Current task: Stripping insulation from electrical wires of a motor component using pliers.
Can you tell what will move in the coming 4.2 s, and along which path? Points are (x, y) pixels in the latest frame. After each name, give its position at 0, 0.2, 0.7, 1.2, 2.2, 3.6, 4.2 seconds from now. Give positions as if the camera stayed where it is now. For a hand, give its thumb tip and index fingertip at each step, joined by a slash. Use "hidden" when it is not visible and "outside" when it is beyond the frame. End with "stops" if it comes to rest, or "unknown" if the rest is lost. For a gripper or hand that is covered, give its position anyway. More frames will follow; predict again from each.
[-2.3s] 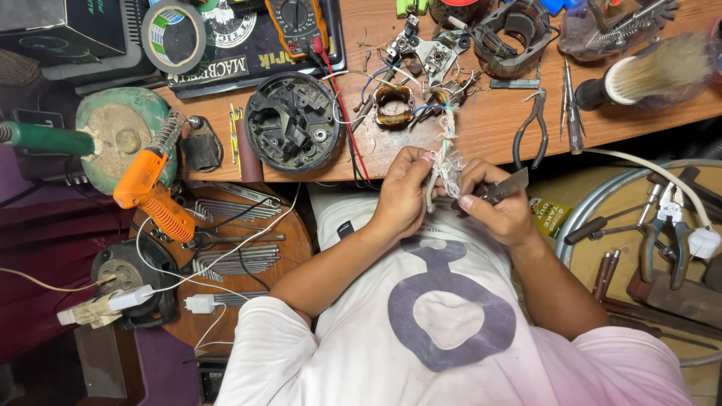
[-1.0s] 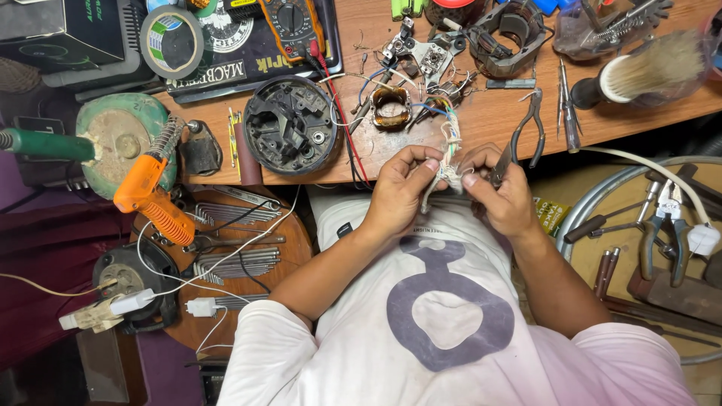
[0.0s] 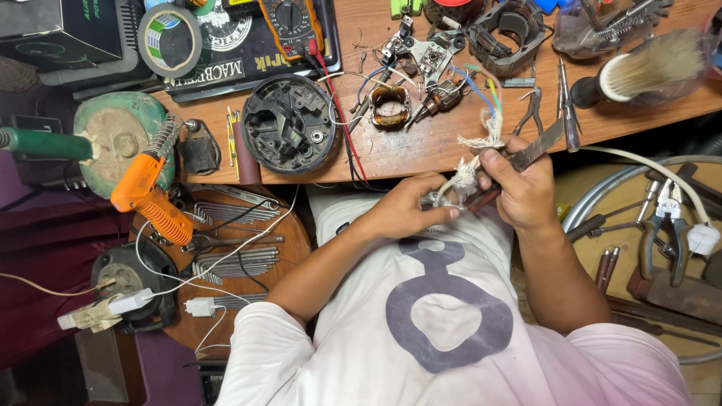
knife with dark red handle: (517, 165) (506, 167) (509, 165) (512, 164) (502, 177) (490, 217) (507, 168)
left hand: (456, 216)/(453, 201) (468, 183)/(470, 181) (469, 197)/(462, 163) (464, 216)/(456, 196) (444, 179)/(451, 188) (439, 175)/(447, 163) (454, 178)/(455, 162)
right hand: (483, 152)/(480, 151) (468, 162)/(466, 159) (475, 158)/(473, 158) (476, 158)/(471, 155) (457, 179)/(464, 179) (463, 233)/(466, 233) (472, 159)/(471, 167)

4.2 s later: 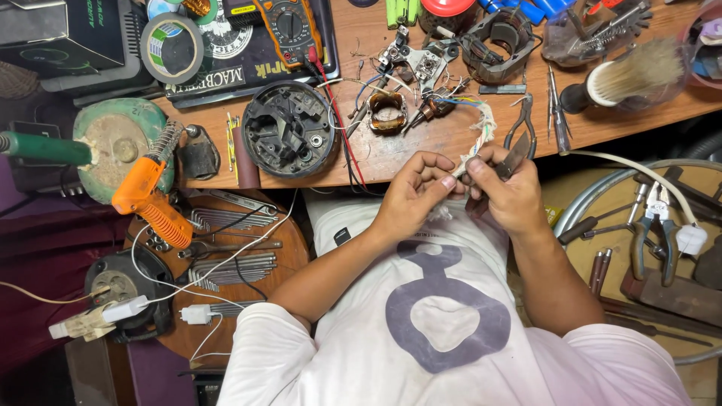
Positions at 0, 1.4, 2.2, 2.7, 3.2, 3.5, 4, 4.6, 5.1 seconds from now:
knife with dark red handle: (503, 171) (466, 192) (464, 192) (468, 187) (468, 189) (472, 172) (469, 189) (471, 179) (468, 189)
left hand: (452, 181)/(452, 166) (446, 191)/(454, 170) (447, 188)/(454, 170) (453, 196)/(457, 180) (450, 196)/(455, 178) (465, 205)/(467, 185) (452, 195)/(456, 174) (459, 201)/(461, 174) (456, 206)/(458, 176)
right hand: (469, 162)/(468, 170) (457, 192)/(459, 165) (460, 191)/(460, 162) (463, 185)/(463, 165) (461, 187)/(460, 163) (474, 174)/(471, 160) (465, 190)/(465, 157) (474, 179)/(471, 157) (463, 189)/(465, 160)

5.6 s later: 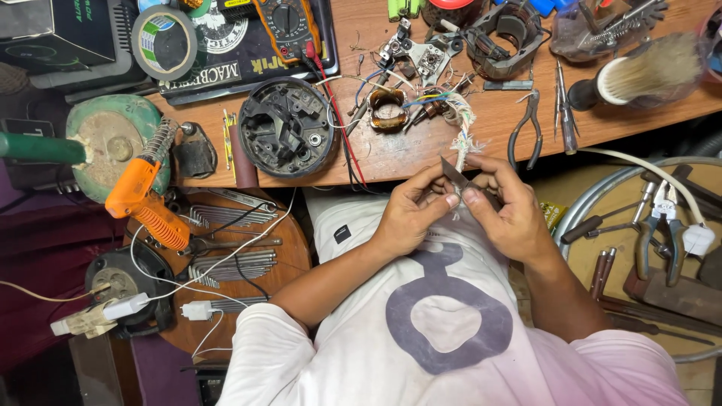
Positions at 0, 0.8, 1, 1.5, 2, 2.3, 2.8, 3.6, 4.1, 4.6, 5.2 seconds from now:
frayed white cable with colored wires: (464, 144) (462, 145) (464, 144) (461, 147) (460, 151) (458, 149) (459, 148) (465, 151) (461, 162) (455, 167) (449, 162)
knife with dark red handle: (469, 187) (468, 177) (469, 175) (467, 183) (465, 180) (462, 180) (467, 180) (500, 174) (486, 177) (484, 181) (490, 175)
left hand: (458, 199)/(457, 163) (462, 206)/(461, 177) (463, 205)/(456, 164) (459, 208)/(456, 171) (456, 210)/(451, 167) (452, 209)/(447, 160) (455, 216)/(450, 176) (453, 203)/(447, 173) (457, 187)/(462, 180) (452, 173)/(455, 175) (440, 167)/(445, 166)
right hand: (468, 190)/(467, 159) (465, 181)/(467, 169) (473, 174)/(466, 159) (465, 184)/(464, 161) (471, 177)/(464, 168) (470, 187)/(462, 167) (461, 181)/(463, 164) (459, 171)/(469, 169) (467, 170)/(467, 170) (462, 178)/(461, 179) (459, 174)/(461, 171)

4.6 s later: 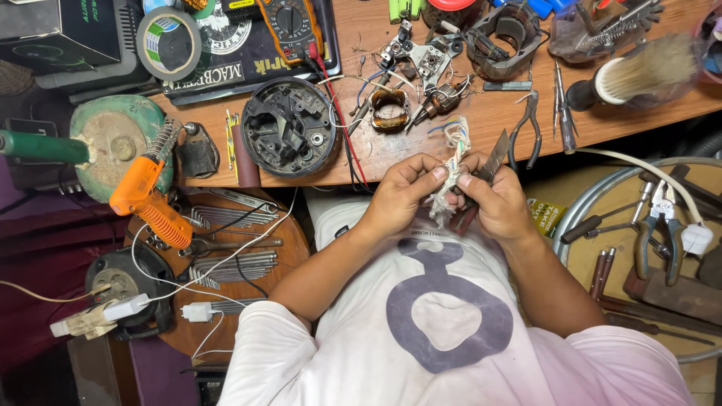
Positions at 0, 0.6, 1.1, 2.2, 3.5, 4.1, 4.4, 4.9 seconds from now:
frayed white cable with colored wires: (453, 167) (448, 162) (451, 156) (449, 152) (479, 159) (481, 155) (485, 160) (498, 163)
knife with dark red handle: (483, 180) (488, 175) (491, 184) (493, 181) (513, 167) (521, 163) (518, 171) (525, 166)
left hand: (451, 173)/(454, 175) (439, 167)/(444, 166) (439, 165)/(443, 166) (451, 169)/(449, 165) (438, 162)/(440, 164) (434, 158)/(440, 163) (453, 164)/(451, 164) (443, 179)/(443, 191)
right hand: (460, 178)/(459, 179) (457, 174)/(459, 172) (452, 186)/(462, 174) (461, 173)/(463, 174) (479, 160)/(478, 159) (486, 151)/(481, 139) (480, 158)/(477, 151) (513, 147)/(499, 145)

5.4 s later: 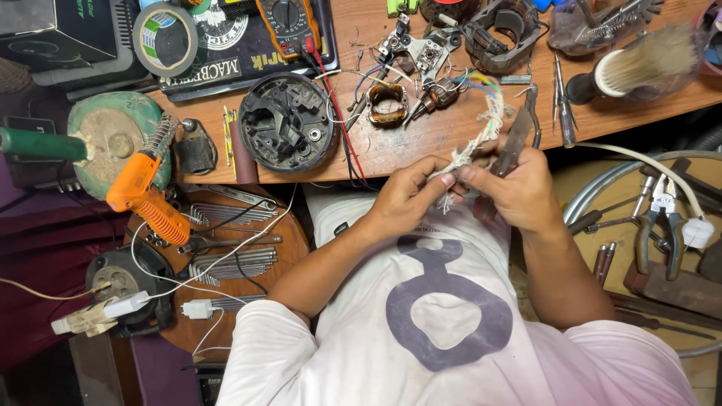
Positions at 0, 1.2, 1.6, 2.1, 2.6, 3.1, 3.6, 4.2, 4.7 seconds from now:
frayed white cable with colored wires: (474, 147) (485, 159) (466, 147) (471, 146) (468, 140) (469, 137) (467, 137) (464, 142) (462, 139)
knife with dark red handle: (503, 165) (501, 181) (519, 164) (466, 191) (468, 187) (465, 186) (467, 174) (461, 186) (464, 179)
left hand: (460, 178)/(472, 176) (459, 191)/(459, 185) (438, 183)/(447, 179) (446, 188)/(455, 173) (453, 188)/(459, 170) (452, 184)/(459, 170) (459, 186)/(463, 173) (449, 183)/(451, 167) (452, 186)/(456, 173)
right hand: (456, 172)/(467, 155) (462, 189)/(475, 176) (522, 167)/(511, 153) (463, 193)/(460, 178) (464, 189)/(463, 163) (463, 186)/(463, 158) (471, 176)/(467, 161) (458, 185)/(458, 162) (463, 182)/(460, 163)

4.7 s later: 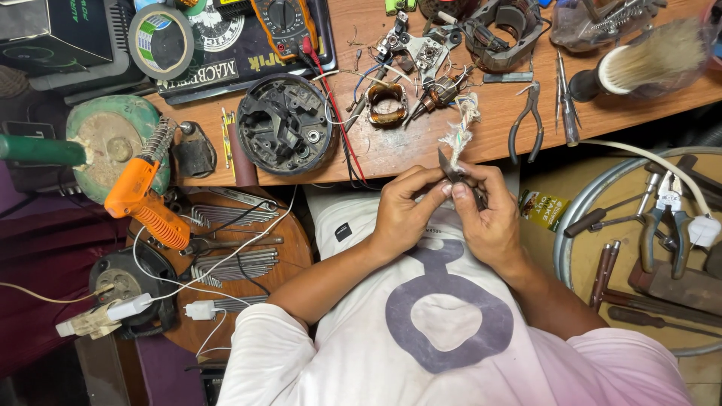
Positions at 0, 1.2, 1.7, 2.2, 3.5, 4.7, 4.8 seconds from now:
knife with dark red handle: (460, 179) (470, 168) (467, 190) (469, 191) (461, 186) (465, 179) (469, 177)
left hand: (449, 187)/(452, 174) (467, 204)/(465, 182) (449, 191)/(451, 175) (442, 191)/(449, 174) (455, 197)/(453, 175) (460, 206)/(456, 178) (462, 205)/(459, 176)
right hand: (460, 183)/(456, 163) (473, 171)/(467, 156) (461, 192)/(459, 159) (465, 194)/(459, 159) (463, 190)/(461, 166) (466, 182)/(463, 166) (470, 181)/(466, 165)

